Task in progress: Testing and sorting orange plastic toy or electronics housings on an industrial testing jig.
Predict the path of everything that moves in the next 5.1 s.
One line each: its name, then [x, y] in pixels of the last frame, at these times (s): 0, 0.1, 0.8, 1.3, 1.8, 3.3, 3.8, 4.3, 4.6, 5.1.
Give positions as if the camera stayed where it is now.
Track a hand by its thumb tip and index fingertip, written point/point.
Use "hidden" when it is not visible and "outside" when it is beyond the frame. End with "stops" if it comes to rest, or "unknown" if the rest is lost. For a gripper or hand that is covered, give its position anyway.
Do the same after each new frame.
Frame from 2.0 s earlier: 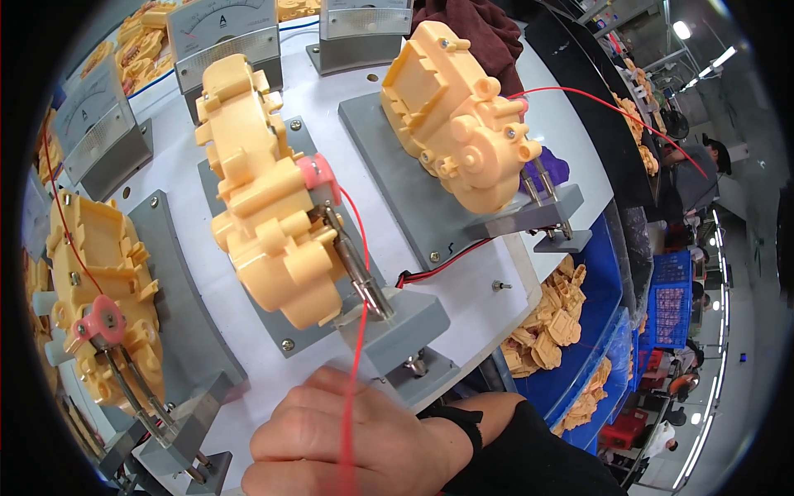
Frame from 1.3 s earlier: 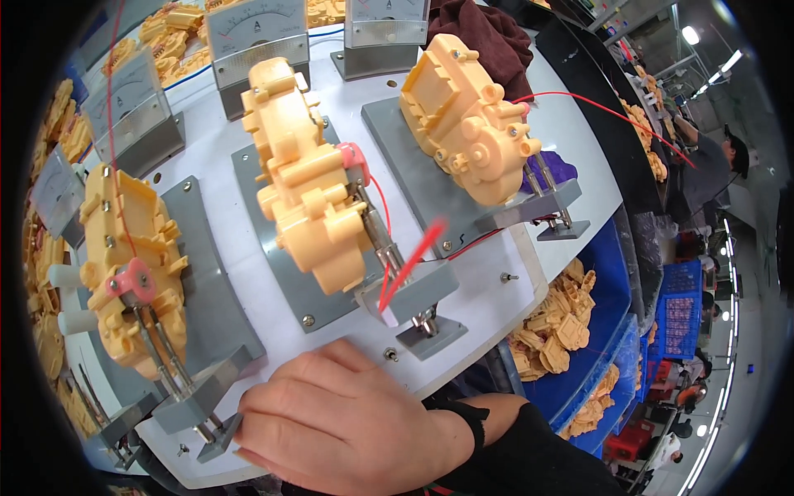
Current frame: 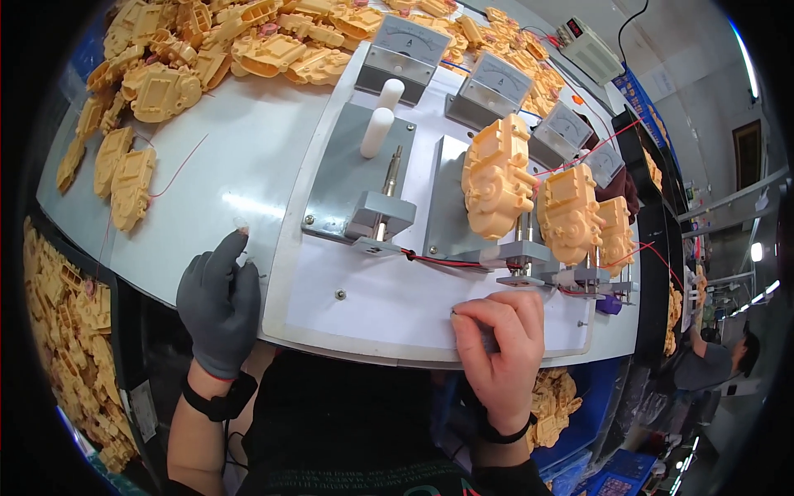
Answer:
right hand: [450, 320]/[462, 311] [450, 319]/[463, 310] [451, 314]/[465, 311] [451, 312]/[466, 309] [453, 311]/[467, 310] [445, 318]/[463, 312] [446, 314]/[465, 312] [442, 310]/[460, 310] stops

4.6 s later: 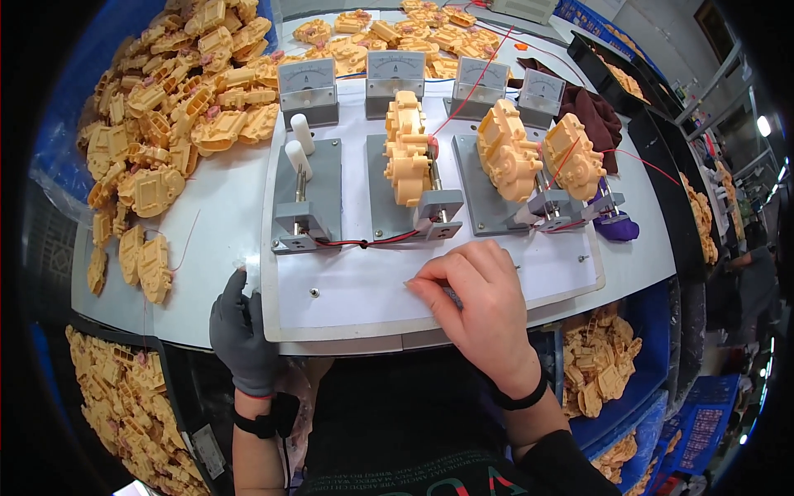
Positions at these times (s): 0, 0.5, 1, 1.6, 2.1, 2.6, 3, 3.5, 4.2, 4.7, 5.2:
orange plastic gearbox housing with red wire: [407, 148] [407, 148] [407, 148] [407, 148] [407, 148] [372, 192] [689, 346] hidden hidden hidden hidden
left hand: [255, 296]/[239, 269] [256, 296]/[240, 268] [250, 298]/[239, 269] [254, 296]/[240, 267] [363, 175]/[439, 134] [324, 211]/[380, 145] [463, 394]/[520, 355] [252, 323]/[232, 296] [236, 304]/[240, 272] [233, 313]/[238, 280] [249, 280]/[243, 253]
right hand: [419, 283]/[433, 280] [418, 282]/[433, 277] [418, 280]/[433, 277] [420, 278]/[435, 277] [414, 273]/[436, 223] [450, 288]/[584, 219] [686, 347]/[697, 331] [649, 419]/[656, 420] [513, 273]/[518, 267] [511, 273]/[517, 266] [494, 266]/[502, 260]

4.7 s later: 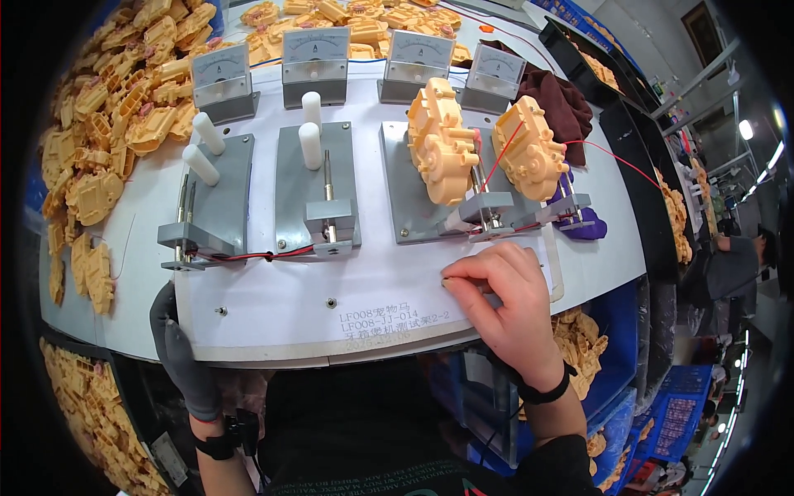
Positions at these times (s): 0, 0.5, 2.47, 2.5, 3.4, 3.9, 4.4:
left hand: [168, 321]/[173, 286] [183, 284]/[178, 255] [191, 269]/[186, 241] [191, 270]/[185, 242] [169, 269]/[160, 242] [151, 263]/[140, 237] [367, 85]/[436, 54]
right hand: [450, 283]/[457, 275] [429, 275]/[439, 268] unknown

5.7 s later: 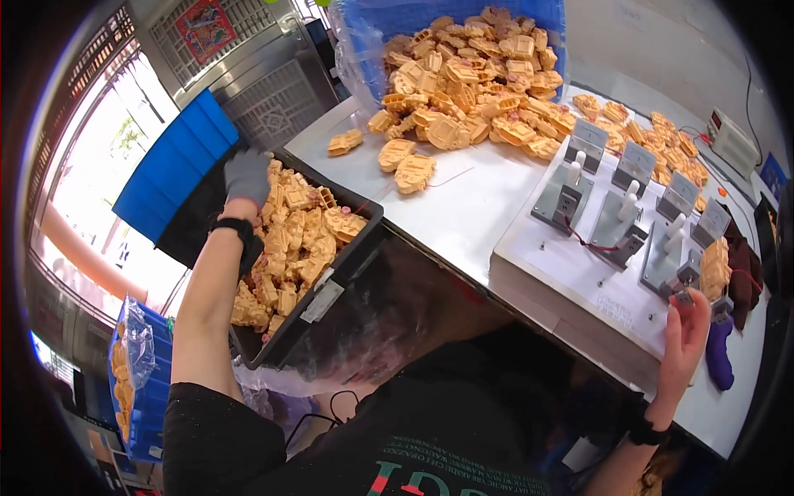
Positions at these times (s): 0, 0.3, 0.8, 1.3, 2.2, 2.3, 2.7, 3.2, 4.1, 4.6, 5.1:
left hand: [261, 171]/[264, 157] [254, 195]/[247, 185] [550, 256]/[572, 249] [602, 299]/[610, 288] [588, 285]/[599, 273] stops
right hand: [671, 315]/[689, 289] [663, 305]/[683, 277] [675, 325]/[677, 324] [679, 332]/[678, 332] stops

